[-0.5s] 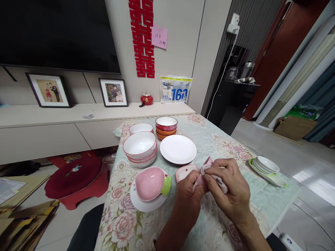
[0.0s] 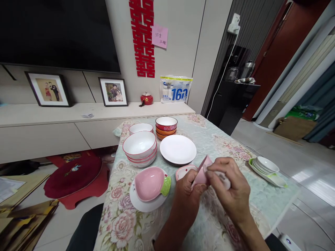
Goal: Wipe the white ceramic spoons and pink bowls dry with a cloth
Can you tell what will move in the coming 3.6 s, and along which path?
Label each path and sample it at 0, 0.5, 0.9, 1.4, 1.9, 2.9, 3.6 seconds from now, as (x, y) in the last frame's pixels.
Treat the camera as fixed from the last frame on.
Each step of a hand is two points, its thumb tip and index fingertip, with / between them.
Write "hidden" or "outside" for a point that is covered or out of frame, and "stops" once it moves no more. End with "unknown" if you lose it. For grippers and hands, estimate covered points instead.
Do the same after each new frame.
pink bowl with green leaf handle: (203, 174) (202, 172) (191, 166) (192, 167) (196, 170) (204, 175) (213, 177)
pale pink cloth: (220, 177) (223, 171) (207, 180) (206, 179) (212, 179) (224, 173) (225, 176)
left hand: (207, 182)/(206, 186) (207, 180)/(205, 171) (194, 170)/(191, 165) (195, 171)/(193, 165) (200, 173)/(199, 166) (209, 184)/(207, 184) (215, 189)/(204, 193)
right hand: (210, 172)/(207, 171) (215, 163)/(213, 161) (202, 171)/(199, 169) (202, 172)/(198, 173) (204, 171)/(200, 172) (212, 167)/(209, 168) (224, 155)/(219, 154)

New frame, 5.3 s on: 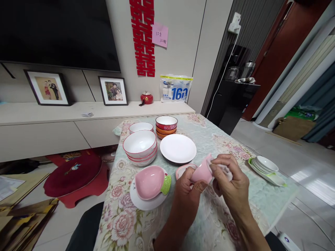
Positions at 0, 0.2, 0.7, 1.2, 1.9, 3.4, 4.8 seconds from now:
pink bowl with green leaf handle: (203, 172) (203, 172) (197, 166) (198, 167) (208, 170) (205, 173) (206, 172)
pale pink cloth: (222, 172) (217, 175) (211, 176) (212, 175) (225, 180) (219, 179) (220, 181)
left hand: (206, 181)/(204, 181) (207, 182)/(203, 187) (201, 174)/(198, 175) (200, 176)/(198, 176) (206, 179)/(205, 172) (207, 180)/(203, 181) (205, 178)/(205, 171)
right hand: (213, 165)/(211, 164) (209, 170)/(206, 170) (204, 172)/(202, 172) (205, 171)/(203, 173) (222, 157)/(220, 157) (217, 159)/(213, 158) (219, 154)/(214, 156)

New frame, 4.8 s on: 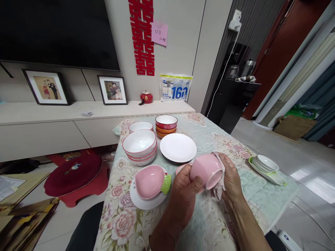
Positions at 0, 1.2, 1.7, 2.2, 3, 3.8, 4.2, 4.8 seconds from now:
pink bowl with green leaf handle: (206, 171) (201, 168) (196, 168) (195, 168) stops
pale pink cloth: (220, 181) (215, 180) (218, 166) (209, 170) (209, 173) (205, 179) (202, 181) (205, 177)
left hand: (205, 177)/(205, 170) (198, 172)/(198, 163) (191, 166)/(193, 157) unknown
right hand: (219, 153)/(214, 155) (215, 158)/(210, 154) (212, 157)/(210, 152) (203, 171)/(195, 166) (205, 171)/(200, 165) (201, 173)/(196, 174) (199, 176)/(194, 178) (202, 173)/(198, 174)

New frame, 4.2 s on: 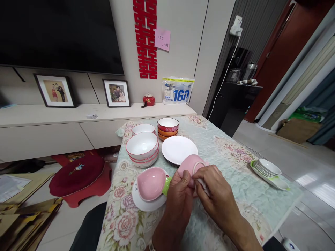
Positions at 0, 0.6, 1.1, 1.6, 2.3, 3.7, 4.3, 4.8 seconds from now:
pink bowl with green leaf handle: (192, 169) (194, 171) (196, 173) (196, 175) (196, 173) (198, 173) (198, 175) (189, 167)
pale pink cloth: (202, 183) (205, 179) (211, 176) (206, 179) (212, 174) (218, 177) (208, 185) (209, 179)
left hand: (192, 169)/(194, 173) (194, 170)/(198, 170) (196, 171)/(200, 167) (197, 170)/(201, 169) (195, 169)/(200, 165) (199, 172)/(200, 160) (201, 173)/(203, 168) (187, 165)/(191, 157)
right hand: (200, 178)/(195, 181) (203, 175)/(198, 177) (205, 172)/(202, 171) (206, 175)/(202, 178) (208, 170)/(204, 169) (213, 166)/(211, 166) (206, 174)/(201, 176) (205, 169)/(202, 169)

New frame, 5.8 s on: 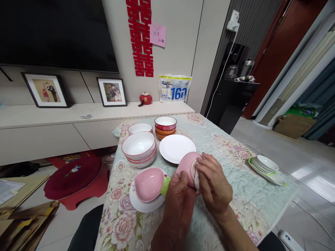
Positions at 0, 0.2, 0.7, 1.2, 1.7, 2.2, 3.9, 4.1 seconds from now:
pink bowl with green leaf handle: (193, 169) (192, 169) (193, 169) (199, 163) (186, 172) (190, 175) (194, 181) (198, 185)
pale pink cloth: (197, 178) (204, 178) (216, 179) (220, 171) (199, 185) (210, 207) (202, 185) (198, 179)
right hand: (201, 175)/(194, 169) (211, 169)/(206, 163) (208, 160)/(202, 153) (215, 159)/(215, 153) (197, 183)/(192, 173) (205, 205)/(192, 181) (204, 188)/(195, 185) (206, 180)/(194, 176)

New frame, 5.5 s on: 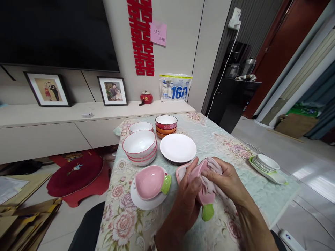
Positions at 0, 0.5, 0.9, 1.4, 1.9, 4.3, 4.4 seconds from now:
pink bowl with green leaf handle: (203, 185) (202, 186) (201, 183) (203, 188) (200, 180) (189, 174) (189, 174)
pale pink cloth: (209, 175) (212, 169) (212, 175) (211, 177) (211, 170) (201, 186) (201, 184)
left hand: (201, 177)/(200, 159) (211, 182)/(212, 165) (206, 183)/(196, 159) (213, 187)/(218, 185) (205, 175)/(207, 164) (185, 164)/(188, 157) (185, 164)/(188, 157)
right hand: (203, 169)/(206, 172) (206, 169)/(205, 171) (202, 169)/(208, 174) (209, 174)/(206, 174) (204, 166)/(203, 162) (201, 180)/(192, 186) (203, 178)/(193, 183)

